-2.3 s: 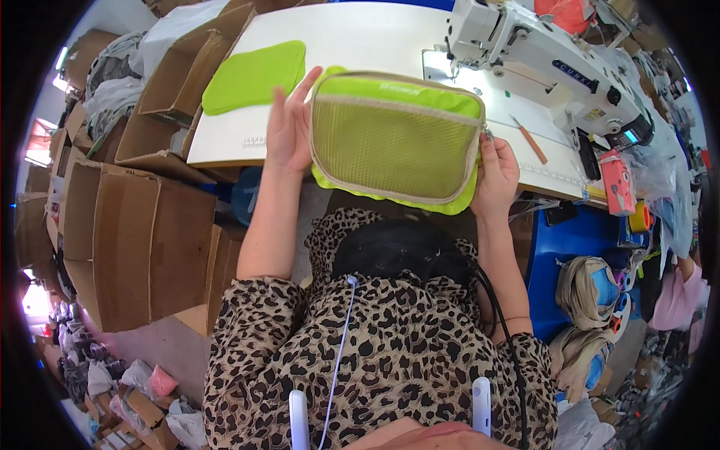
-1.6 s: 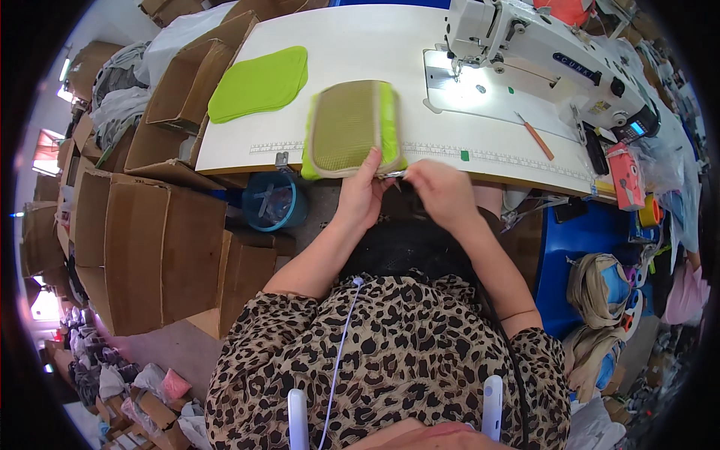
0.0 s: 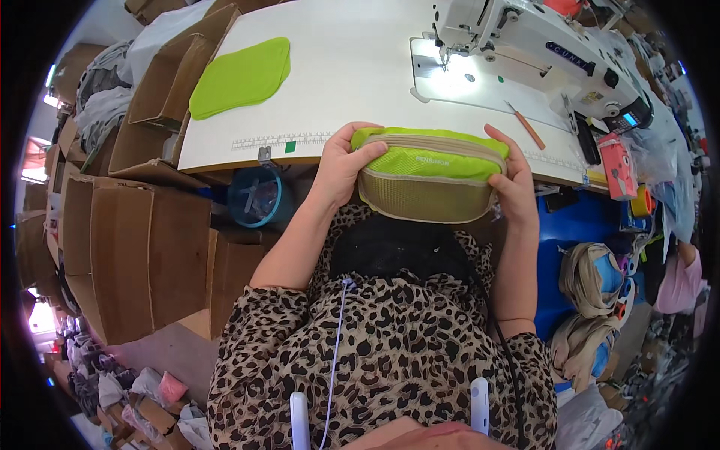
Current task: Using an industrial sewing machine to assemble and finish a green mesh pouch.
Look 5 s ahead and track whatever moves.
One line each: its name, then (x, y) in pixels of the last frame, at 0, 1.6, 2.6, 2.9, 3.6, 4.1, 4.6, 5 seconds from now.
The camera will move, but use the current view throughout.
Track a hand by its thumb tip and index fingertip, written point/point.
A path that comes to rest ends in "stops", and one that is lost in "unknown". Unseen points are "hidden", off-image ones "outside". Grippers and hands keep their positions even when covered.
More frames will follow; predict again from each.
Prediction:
green mesh pouch with beige trim: (430, 174) (451, 133) (459, 154) (454, 160) (448, 167) (423, 173) (407, 172) (408, 171)
left hand: (384, 146)/(383, 128) (390, 137)/(398, 122) (400, 185)/(411, 165) (395, 144)/(408, 149) (383, 147)/(395, 149) (343, 134)/(357, 137) (333, 134)/(347, 123) (333, 133)/(347, 122)
right hand: (488, 173)/(482, 129) (524, 114)/(505, 108) (514, 181)/(507, 146) (509, 186)/(501, 153) (499, 189)/(492, 155) (504, 177)/(487, 159) (496, 184)/(475, 168) (493, 175)/(484, 176)

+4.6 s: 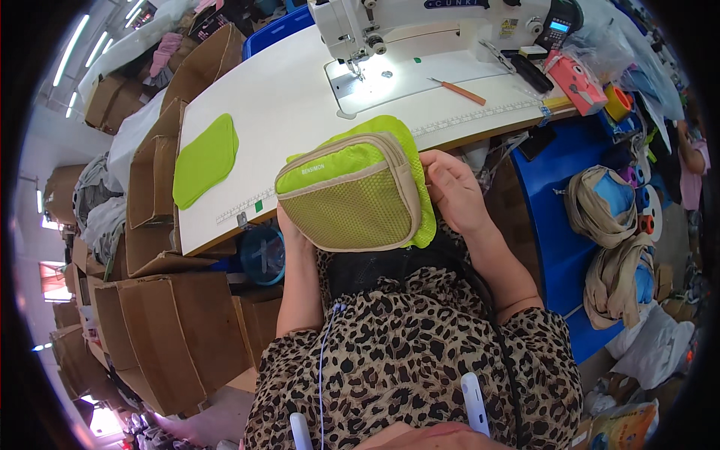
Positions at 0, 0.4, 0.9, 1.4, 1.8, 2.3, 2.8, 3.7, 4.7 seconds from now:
green mesh pouch with beige trim: (354, 191) (355, 190) (355, 194) (355, 196) (390, 183) (395, 179) (393, 178) (344, 138) (332, 139)
left hand: (288, 184)/(297, 169) (286, 184)/(295, 169) (288, 185)/(297, 170) (289, 186)/(297, 173) (306, 185)/(320, 185) (313, 190)/(328, 180) (317, 181)/(333, 183) (277, 138)/(276, 136) (288, 153)/(275, 149)
right hand: (428, 167)/(404, 162) (425, 159)/(420, 164) (446, 162)/(411, 169) (447, 158)/(416, 165) (453, 148)/(438, 141) (453, 144)/(438, 138) (460, 140)/(447, 135) (407, 96)/(403, 91) (379, 158)/(374, 117)

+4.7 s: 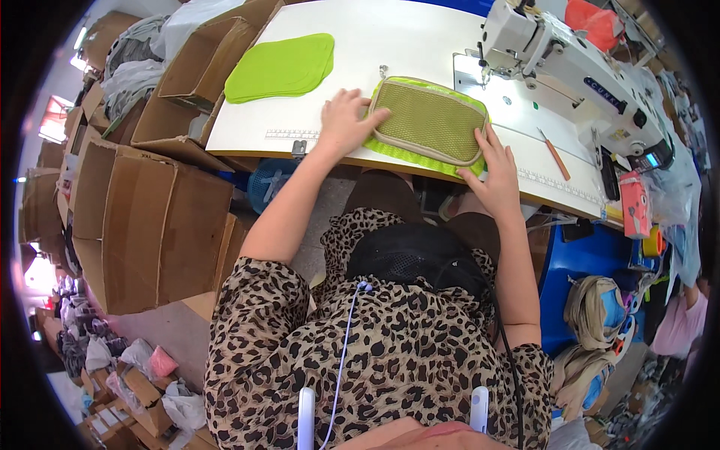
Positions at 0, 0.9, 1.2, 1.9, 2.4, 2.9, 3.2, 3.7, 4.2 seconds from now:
green mesh pouch with beige trim: (429, 124) (380, 89) (378, 84) (446, 8) hidden hidden hidden hidden hidden
lime green fabric panel: (280, 67) (280, 67) (280, 67) (280, 67) (275, 71) (271, 71) (299, 66) (359, 88) (430, 119)
left hand: (379, 110)/(363, 98) (343, 86)/(324, 61) (376, 119)/(378, 94) (439, 22)/outside (291, 87)/(277, 84) (277, 74)/(273, 82) (308, 76)/(303, 79) (378, 112)/(373, 113) (442, 173)/(443, 145)
right hand: (461, 167)/(478, 130) (509, 146)/(508, 128) (498, 153)/(496, 138) (499, 161)/(497, 147) (496, 159)/(493, 146) stops

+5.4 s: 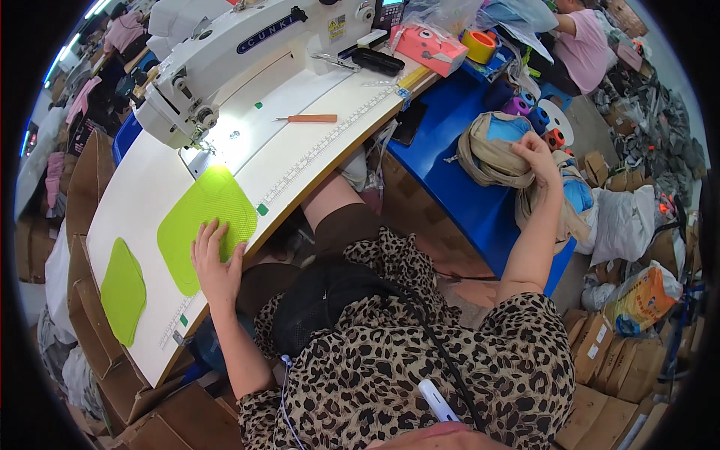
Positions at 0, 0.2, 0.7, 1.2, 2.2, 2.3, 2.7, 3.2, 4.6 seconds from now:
green mesh pouch with beige trim: (498, 147) (499, 145) (512, 129) (450, 132) (235, 263) (241, 270) (253, 280) (254, 290) (265, 285)
left hand: (240, 244)/(223, 227) (241, 244)/(224, 226) (244, 243)/(226, 227) (218, 240)/(208, 222) (181, 302)/(204, 276) (186, 299)/(210, 272) (280, 282)/(254, 228) (254, 274)/(235, 268) (271, 273)/(266, 256)
right hand: (514, 142)/(523, 146) (517, 139)/(527, 142) (545, 110)/(551, 114) (477, 95)/(484, 90) (301, 206)/(279, 189) (294, 220)/(275, 204) (275, 262)/(274, 250) (283, 245)/(275, 244) (292, 258)/(277, 248)

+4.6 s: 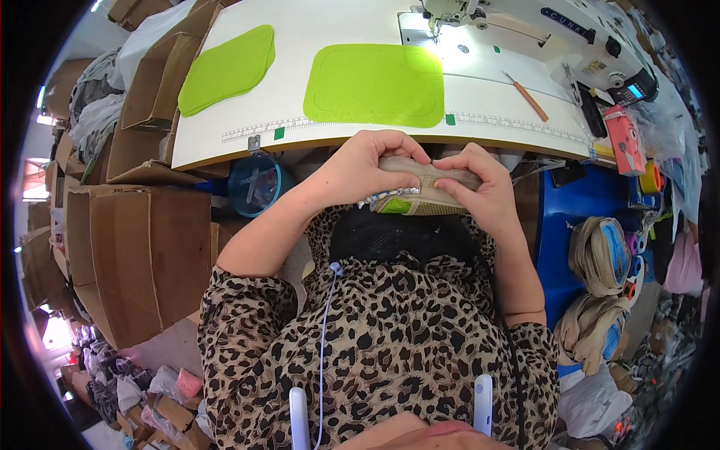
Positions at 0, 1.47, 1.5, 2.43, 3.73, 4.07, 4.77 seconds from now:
lime green fabric panel: (375, 85) (375, 85) (375, 85) (375, 85) (362, 91) (358, 97) (352, 100)
green mesh pouch with beige trim: (419, 189) (372, 168) (362, 165) (325, 117) (337, 101) (336, 109) (330, 119)
left hand: (416, 181)/(423, 163) (368, 148)/(365, 147) (355, 137)/(350, 137) (389, 85)/(383, 86) (391, 87)/(395, 82) (402, 80)/(400, 76) (392, 91)/(380, 82)
right hand: (440, 186)/(438, 167) (395, 161)/(395, 161) (382, 153)/(382, 155) (397, 125)/(391, 114) (415, 119)/(413, 113) (412, 121)/(410, 113) (409, 124)/(402, 112)

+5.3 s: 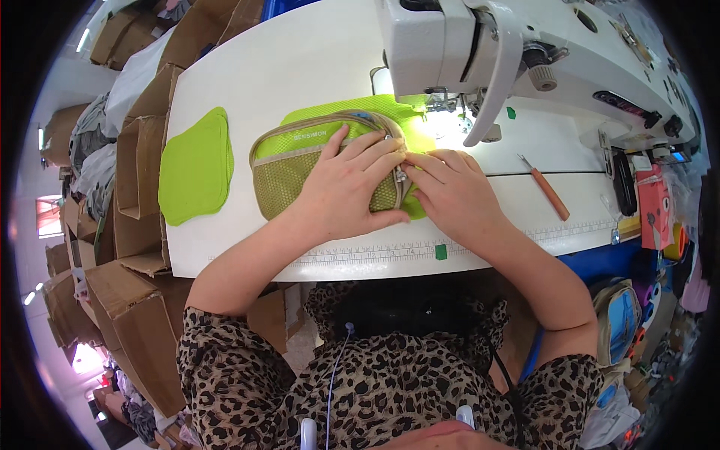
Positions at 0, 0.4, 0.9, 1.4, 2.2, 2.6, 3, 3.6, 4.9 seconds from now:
lime green fabric panel: (358, 155) (368, 154) (374, 170) (370, 167) (350, 172) stops
left hand: (400, 211)/(399, 154) (375, 216)/(391, 171) (361, 213)/(377, 171) (374, 201)/(392, 160) (407, 199)/(416, 158) (407, 200)/(416, 161) (402, 199)/(411, 160) (400, 199)/(416, 159) (414, 211)/(417, 154)
right hand: (423, 191)/(413, 169) (417, 224)/(420, 196) (410, 231)/(405, 198) (412, 227)/(407, 194) (432, 238)/(426, 201) (443, 207)/(432, 192) (443, 203)/(435, 195) (441, 203)/(436, 196) (446, 189)/(438, 179)

